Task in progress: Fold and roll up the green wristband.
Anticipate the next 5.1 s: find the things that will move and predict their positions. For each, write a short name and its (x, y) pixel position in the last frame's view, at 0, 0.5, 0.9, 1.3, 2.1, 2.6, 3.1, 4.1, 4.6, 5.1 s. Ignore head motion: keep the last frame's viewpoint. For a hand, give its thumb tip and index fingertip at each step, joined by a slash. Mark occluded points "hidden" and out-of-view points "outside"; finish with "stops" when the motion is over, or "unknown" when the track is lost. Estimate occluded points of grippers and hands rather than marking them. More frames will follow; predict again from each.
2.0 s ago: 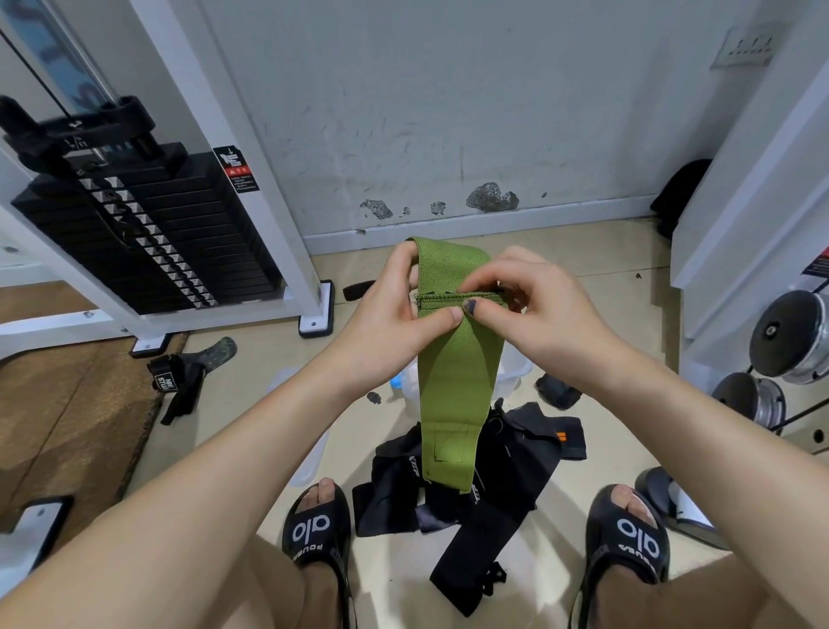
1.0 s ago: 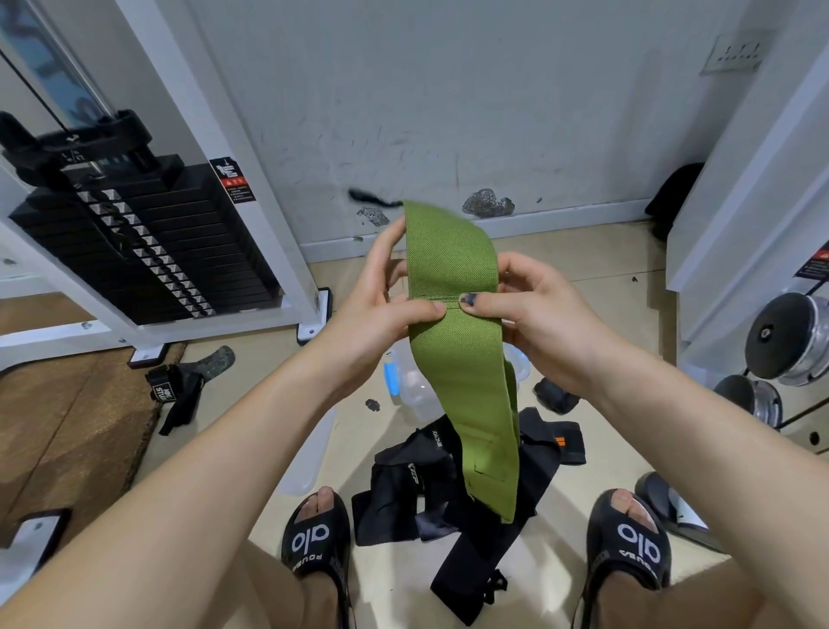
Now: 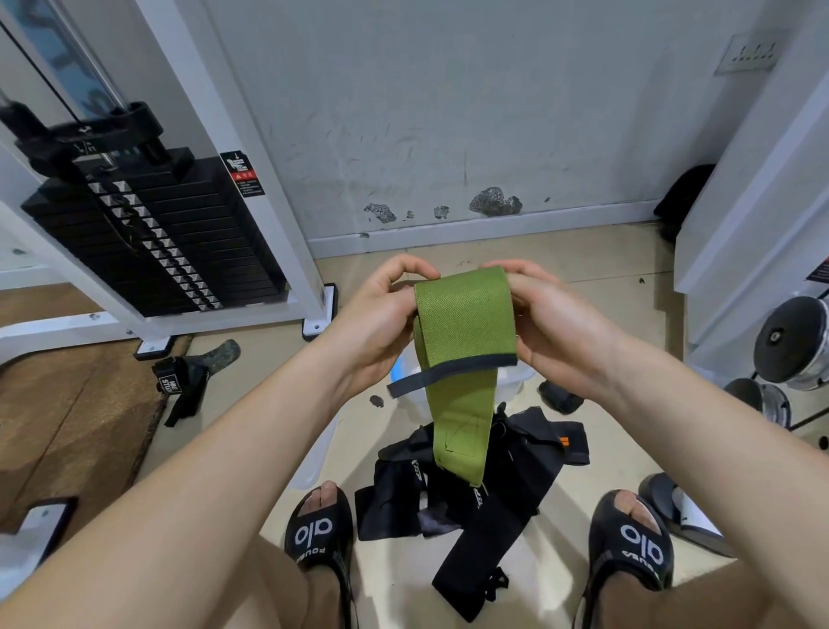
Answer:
green wristband: (464, 353) (455, 348) (474, 336) (489, 328) (487, 331) (487, 335) (482, 336) (484, 338) (483, 341) (475, 348)
left hand: (437, 303)/(437, 283) (429, 288)/(405, 294) (417, 251)/(425, 279) (457, 323)/(440, 329) (448, 320)/(432, 301) (457, 320)/(451, 316) (461, 310)/(449, 305) (476, 295)/(481, 296) (468, 306)/(454, 279) (464, 311)/(476, 263)
right hand: (483, 284)/(471, 270) (474, 292)/(496, 283) (495, 285)/(528, 278) (506, 272)/(538, 263) (503, 272)/(535, 262) (506, 267)/(533, 248) (507, 259)/(516, 231) (516, 246)/(523, 215) (520, 259)/(534, 224) (511, 260)/(514, 233)

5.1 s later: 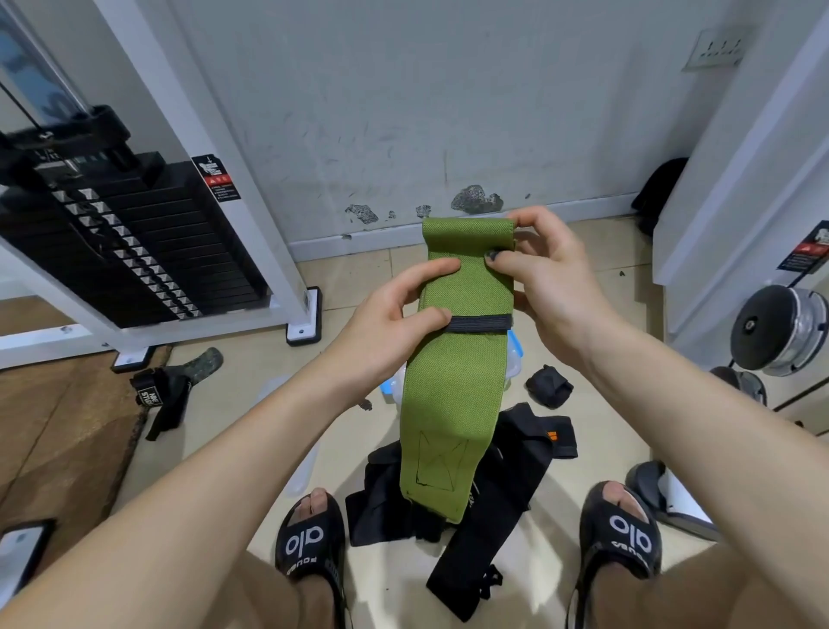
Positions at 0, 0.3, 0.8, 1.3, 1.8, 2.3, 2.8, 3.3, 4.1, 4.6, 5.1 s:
green wristband: (459, 350) (455, 356) (450, 356) (448, 365) (461, 360) (448, 355) (446, 355) (445, 350) (453, 346) (446, 347) (443, 333)
left hand: (446, 313)/(457, 265) (432, 314)/(452, 263) (426, 309)/(441, 261) (435, 314)/(443, 265) (442, 279)/(444, 295) (430, 254)/(431, 276) (441, 270)/(437, 264) (439, 268)/(434, 272) (435, 287)/(438, 269) (429, 282)/(434, 261) (433, 262)/(438, 244)
right hand: (491, 261)/(493, 233) (500, 268)/(490, 231) (483, 259)/(482, 241) (478, 259)/(490, 247) (479, 267)/(491, 247) (466, 277)/(475, 261) (462, 271)/(467, 256) (457, 278)/(459, 260) (448, 280)/(460, 266) (453, 266)/(450, 252) (455, 277)/(460, 250)

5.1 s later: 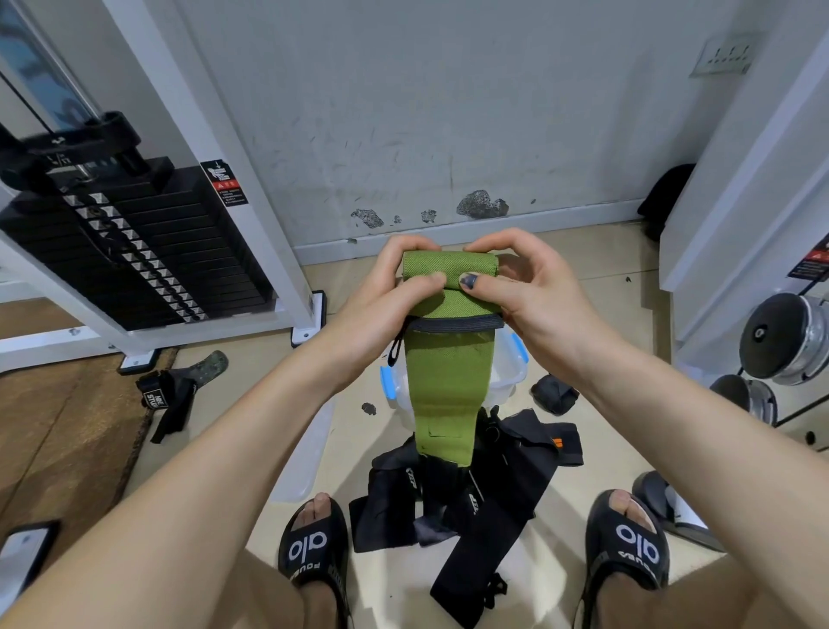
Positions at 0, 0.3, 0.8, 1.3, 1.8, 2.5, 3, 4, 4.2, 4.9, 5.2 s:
green wristband: (449, 340) (441, 348) (445, 337) (436, 352) (451, 313) (444, 324) (438, 316) (428, 334) (431, 336) (437, 352) (434, 338)
left hand: (440, 269)/(446, 251) (428, 267)/(440, 257) (432, 270)/(438, 260) (430, 268)/(434, 252) (427, 280)/(400, 300) (418, 281)/(409, 302) (408, 292)/(405, 291) (403, 300)/(391, 274) (427, 288)/(404, 279) (415, 276)/(443, 277) (424, 283)/(435, 268)
right hand: (462, 283)/(467, 257) (461, 291)/(462, 262) (457, 295)/(454, 265) (460, 277)/(451, 265) (467, 269)/(468, 253) (455, 276)/(460, 254) (447, 277)/(453, 256) (445, 288)/(450, 268) (455, 277)/(456, 260) (455, 295)/(454, 262) (453, 309)/(456, 270)

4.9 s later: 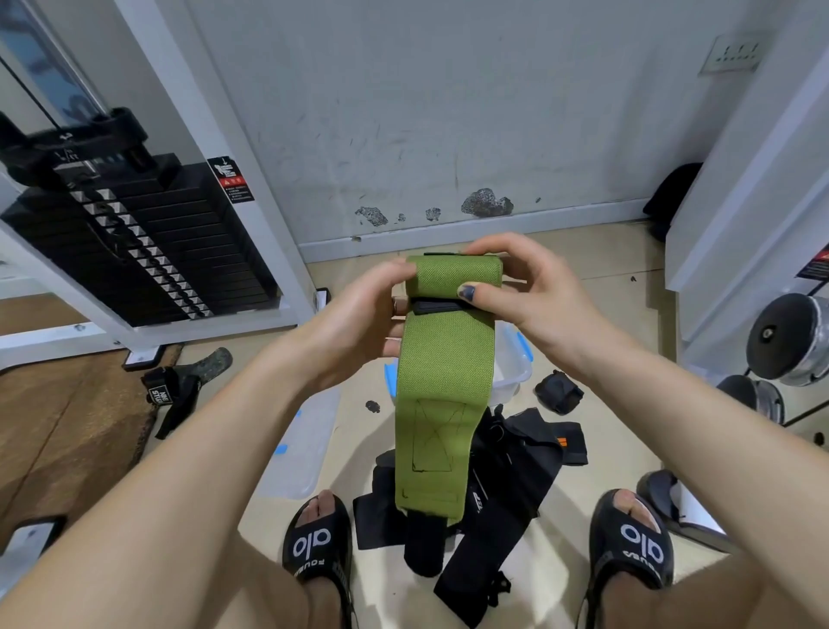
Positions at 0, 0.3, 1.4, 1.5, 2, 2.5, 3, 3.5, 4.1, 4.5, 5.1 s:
green wristband: (446, 350) (443, 336) (441, 341) (440, 348) (449, 328) (443, 340) (450, 325) (443, 326) (441, 315) (435, 311) (439, 291)
left hand: (425, 273)/(452, 275) (433, 280)/(444, 266) (440, 281)/(438, 268) (438, 288)/(429, 263) (443, 262)/(445, 274) (439, 274)/(435, 270) (456, 270)/(463, 285) (429, 265)/(465, 286) (448, 303)/(436, 271) (439, 272)/(434, 278) (445, 279)/(428, 248)
right hand: (464, 293)/(464, 260) (462, 307)/(466, 267) (463, 298)/(461, 257) (460, 286)/(461, 250) (458, 298)/(459, 259) (469, 271)/(459, 260) (474, 275)/(480, 245) (467, 314)/(462, 276) (460, 310)/(459, 274) (455, 335)/(453, 265) (449, 335)/(436, 332)

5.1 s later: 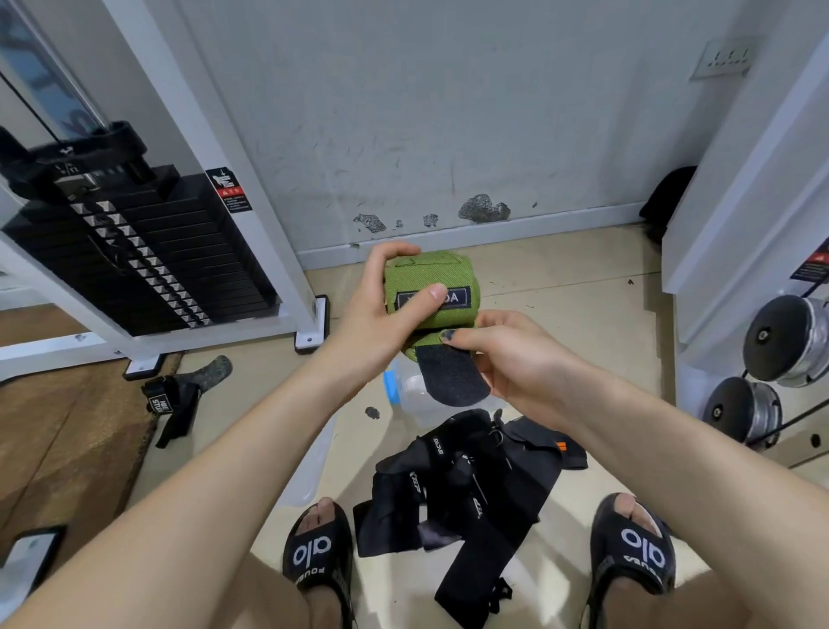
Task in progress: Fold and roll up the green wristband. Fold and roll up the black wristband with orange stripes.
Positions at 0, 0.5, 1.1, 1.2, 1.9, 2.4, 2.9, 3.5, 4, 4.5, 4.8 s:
green wristband: (433, 298) (439, 299) (421, 283) (420, 286) (461, 316) (455, 330) (470, 349) (512, 369) (589, 380) (597, 401) (596, 407)
left hand: (439, 287)/(421, 256) (453, 302)/(433, 264) (435, 290)/(408, 257) (439, 287)/(409, 259) (427, 274)/(457, 288) (468, 322)/(462, 293) (485, 351)/(488, 314) (518, 352)/(517, 333) (515, 424)/(495, 399) (521, 451)/(519, 414) (517, 439)/(510, 423)
right hand: (444, 342)/(430, 339) (447, 341)/(447, 324) (496, 318)/(464, 276) (474, 326)/(443, 288) (468, 272)/(474, 284) (459, 280)/(475, 299) (478, 313)/(464, 309) (515, 339)/(493, 349) (585, 364)/(593, 369) (600, 402)/(614, 402) (602, 413)/(621, 402)

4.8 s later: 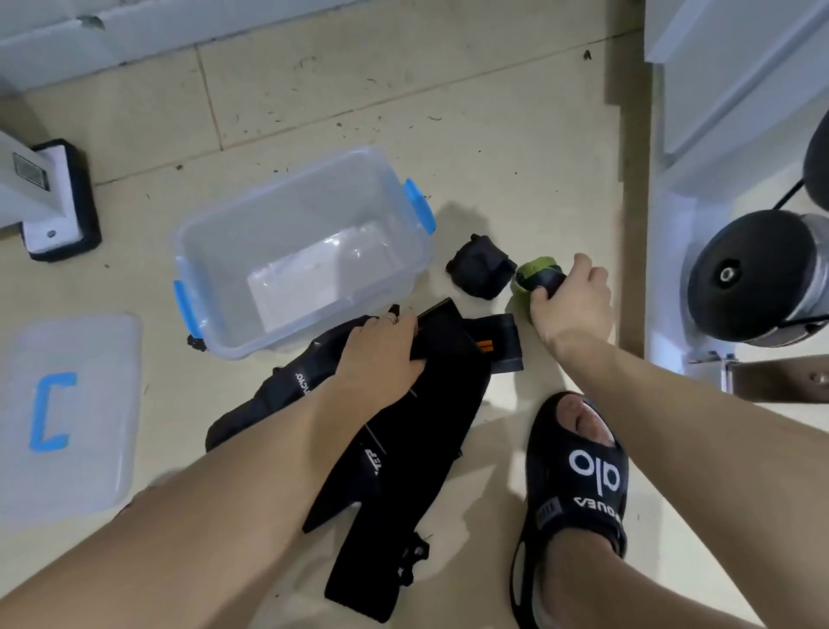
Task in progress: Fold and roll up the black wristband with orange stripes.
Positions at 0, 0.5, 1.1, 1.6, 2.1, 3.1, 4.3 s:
green wristband: (538, 281) (550, 302) stops
black wristband with orange stripes: (491, 345) (491, 345) (491, 345) (491, 345) (466, 349) (500, 396) (461, 515)
long black wrist wrap with grey lettering: (414, 460) (400, 484) (322, 494) (290, 500) (364, 406) (331, 452) (230, 512)
left hand: (423, 355)/(412, 330) (337, 433)/(334, 426) outside/(284, 566) (191, 560)/(215, 521) (318, 336)/(348, 329) (229, 533)/(281, 432) outside
right hand: (546, 291)/(573, 268) (430, 447)/(426, 411) (240, 582)/(255, 490) (465, 510)/(457, 461) (481, 388)/(475, 332) (495, 390)/(495, 409) (384, 587)/(350, 479)

